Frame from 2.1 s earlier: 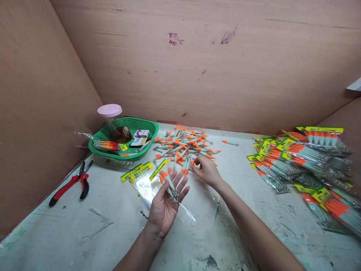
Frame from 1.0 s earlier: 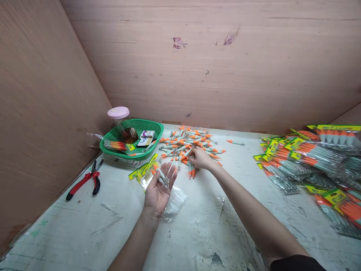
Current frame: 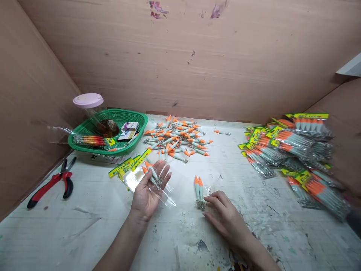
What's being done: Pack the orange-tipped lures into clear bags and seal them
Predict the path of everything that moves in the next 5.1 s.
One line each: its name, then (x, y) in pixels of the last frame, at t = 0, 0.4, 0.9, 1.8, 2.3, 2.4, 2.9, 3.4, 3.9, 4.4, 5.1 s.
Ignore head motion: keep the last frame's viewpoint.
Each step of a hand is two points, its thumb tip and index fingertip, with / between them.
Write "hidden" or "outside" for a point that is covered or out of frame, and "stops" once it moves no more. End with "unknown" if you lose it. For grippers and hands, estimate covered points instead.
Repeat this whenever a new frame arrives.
clear lure bag with yellow header: (155, 179) (157, 179) (160, 180) (155, 178) (162, 180) (165, 183) (166, 184) (167, 186) (169, 189) stops
orange-tipped lure: (197, 190) (196, 190) (197, 194) (207, 187) (214, 189) (215, 190) (211, 190) (206, 193) (206, 198) (207, 204) (198, 205)
orange-tipped lure: (201, 191) (200, 190) (201, 194) (209, 186) (214, 185) (214, 186) (211, 185) (208, 191) (209, 193) (210, 198) (208, 206)
left hand: (152, 171)/(156, 161) (157, 170)/(162, 162) (158, 172)/(163, 163) (154, 171)/(158, 161) (160, 171)/(165, 164) (166, 174)/(171, 170) (167, 176)/(171, 172) (168, 177)/(172, 174) (173, 180)/(176, 179) (178, 185)/(173, 183) (211, 215)/(202, 221)
right hand: (208, 211)/(203, 201) (203, 205)/(197, 200) (213, 193)/(204, 191) (216, 183)/(216, 191) (220, 179)/(223, 189) (221, 181)/(222, 191) (215, 186)/(214, 187) (206, 193)/(205, 190) (211, 193)/(211, 195) (212, 200)/(214, 203) (209, 201)/(206, 200)

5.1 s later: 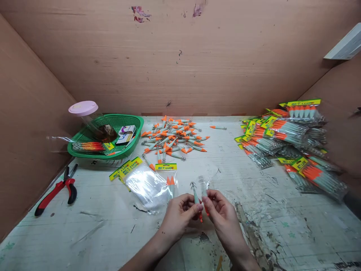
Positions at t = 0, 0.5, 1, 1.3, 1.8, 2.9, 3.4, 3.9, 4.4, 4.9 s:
clear lure bag with yellow header: (168, 185) (168, 185) (163, 191) (164, 190) (178, 189) (176, 186) (179, 188) (180, 189) (179, 191) (175, 190)
orange-tipped lure: (196, 199) (198, 208) (198, 212) (200, 209) (191, 187) (179, 183) (182, 185) (185, 186) (185, 187) (185, 191)
orange-tipped lure: (205, 198) (218, 188) stops
left hand: (208, 207)/(201, 213) (184, 191)/(177, 183) (162, 185)/(156, 191) (166, 186)/(163, 188) (180, 184)/(186, 184) (177, 184)/(178, 173) (181, 189)/(183, 176) (184, 190)/(186, 177) (189, 193)/(189, 180) (179, 185)/(182, 177)
right hand: (206, 194)/(204, 194) (218, 188)/(219, 191) (205, 201)/(201, 205) (211, 215)/(205, 213) (197, 215)/(197, 209) (194, 211)/(191, 211) (193, 203)/(195, 200) (200, 200)/(201, 195) (200, 201)/(202, 195) (198, 202)/(202, 199)

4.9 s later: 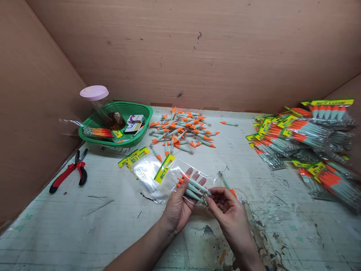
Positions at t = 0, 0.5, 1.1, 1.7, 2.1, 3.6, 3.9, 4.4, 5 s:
orange-tipped lure: (195, 184) (194, 181) (191, 180) (190, 179) (190, 178) (187, 180) (186, 180) (184, 178) (182, 179)
left hand: (187, 178)/(190, 170) (188, 180)/(192, 172) (189, 180)/(190, 168) (192, 182)/(193, 169) (192, 182)/(192, 169) (185, 178)/(188, 168) (185, 179)/(187, 167) (180, 176)/(185, 167) (177, 174)/(184, 167)
right hand: (206, 197)/(210, 194) (207, 195)/(210, 191) (207, 193)/(208, 188) (204, 196)/(206, 191) (204, 195)/(205, 189) (195, 209)/(194, 212) (193, 208)/(190, 207) (208, 212)/(205, 216) (226, 179)/(227, 179)

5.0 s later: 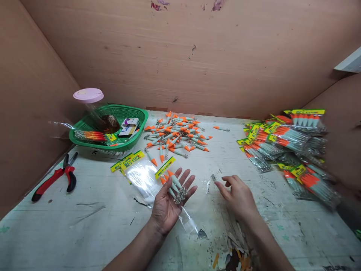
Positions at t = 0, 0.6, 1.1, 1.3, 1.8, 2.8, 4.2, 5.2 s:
clear lure bag with yellow header: (175, 187) (172, 182) (175, 183) (177, 184) (178, 183) (168, 180) (173, 181) (178, 184)
orange-tipped lure: (219, 186) (207, 181) (196, 213) (186, 190) (183, 183) (171, 176) (176, 180) (178, 182)
orange-tipped lure: hidden hidden hidden hidden hidden (180, 154) (199, 207) (191, 187)
left hand: (172, 177)/(179, 170) (172, 175)/(175, 171) (175, 176)/(177, 171) (176, 176)/(180, 172) (178, 178)/(182, 174) (170, 174)/(171, 169) (179, 177)/(179, 172) (184, 182)/(183, 179)
right hand: (219, 181)/(220, 182) (203, 190)/(201, 185) (219, 236)/(210, 229) (204, 210)/(194, 199) (204, 200)/(196, 197) (190, 156)/(189, 157) (211, 232)/(203, 234) (209, 209)/(200, 207)

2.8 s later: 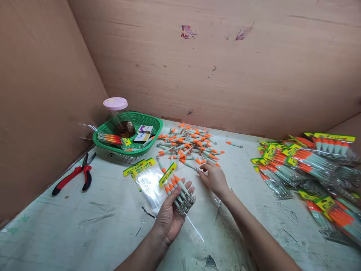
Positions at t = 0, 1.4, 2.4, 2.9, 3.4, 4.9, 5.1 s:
clear lure bag with yellow header: (179, 192) (184, 194) (189, 199) (190, 200) (195, 208) (197, 206) (197, 206)
orange-tipped lure: (180, 193) (184, 196) (189, 199) (189, 199) (193, 204) hidden hidden
orange-tipped lure: (184, 189) (190, 194) (194, 198) (195, 198) (198, 203) hidden hidden
orange-tipped lure: (191, 166) (212, 229) (203, 204) (202, 201) (206, 206) hidden hidden
left hand: (182, 187)/(182, 180) (191, 191)/(189, 185) (197, 198)/(195, 194) (200, 200)/(197, 196) (199, 198)/(190, 187) (200, 223)/(206, 203) (199, 224)/(206, 201)
right hand: (201, 170)/(200, 170) (225, 261)/(217, 263) (222, 234)/(213, 229) (221, 231)/(213, 225) (222, 232)/(219, 230) (220, 235)/(213, 238) (216, 237)/(211, 238)

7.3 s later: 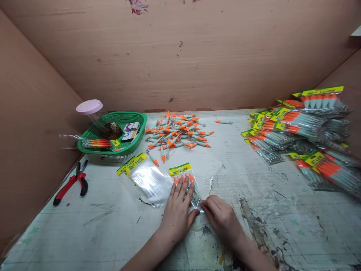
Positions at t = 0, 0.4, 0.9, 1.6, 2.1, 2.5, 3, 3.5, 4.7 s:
clear lure bag with yellow header: (186, 188) (186, 186) (186, 186) (187, 185) (186, 185) (186, 184) (185, 188) (186, 189) (190, 204)
orange-tipped lure: hidden hidden hidden hidden hidden hidden (185, 189) (186, 190) (190, 206)
orange-tipped lure: hidden hidden hidden hidden hidden hidden (189, 187) (190, 188) (195, 206)
orange-tipped lure: hidden hidden hidden hidden hidden hidden (193, 186) (194, 186) (199, 206)
left hand: (194, 207)/(195, 184) (194, 200)/(199, 184) (195, 199)/(199, 185) (196, 199)/(196, 180) (194, 201)/(198, 178) (191, 202)/(198, 179) (185, 216)/(175, 197) (184, 218)/(177, 199) (179, 221)/(181, 230)
right hand: (206, 204)/(202, 210) (207, 206)/(201, 205) (208, 200)/(203, 205) (210, 202)/(205, 206) (206, 203)/(202, 209) (205, 201)/(201, 208) (191, 221)/(188, 226) (248, 199)/(245, 202) (205, 214)/(206, 225)

